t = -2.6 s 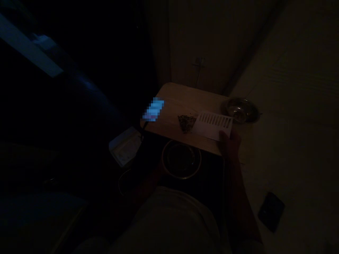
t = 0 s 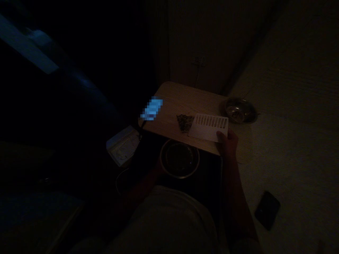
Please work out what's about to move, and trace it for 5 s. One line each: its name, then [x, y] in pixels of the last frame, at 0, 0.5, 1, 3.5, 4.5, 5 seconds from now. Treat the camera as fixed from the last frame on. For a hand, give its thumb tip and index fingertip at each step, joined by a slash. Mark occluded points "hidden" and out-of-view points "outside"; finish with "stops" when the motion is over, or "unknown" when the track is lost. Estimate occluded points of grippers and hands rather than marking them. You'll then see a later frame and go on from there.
white slotted plastic scraper: [210, 127] [207, 131] [207, 132] [209, 128] [217, 122] [214, 123]

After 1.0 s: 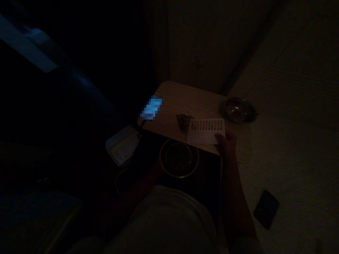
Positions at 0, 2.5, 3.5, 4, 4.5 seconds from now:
white slotted plastic scraper: [207, 131] [209, 127] [216, 121] [214, 122] [211, 123]
right hand: [216, 134]/[217, 132] [217, 132]/[218, 130] [223, 130]/[225, 127] [221, 130]/[222, 127] [219, 130]/[219, 128]

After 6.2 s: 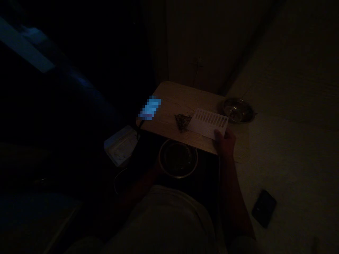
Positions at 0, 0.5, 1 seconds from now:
right hand: [216, 130]/[217, 128] [216, 130]/[218, 128] [209, 133]/[213, 128]

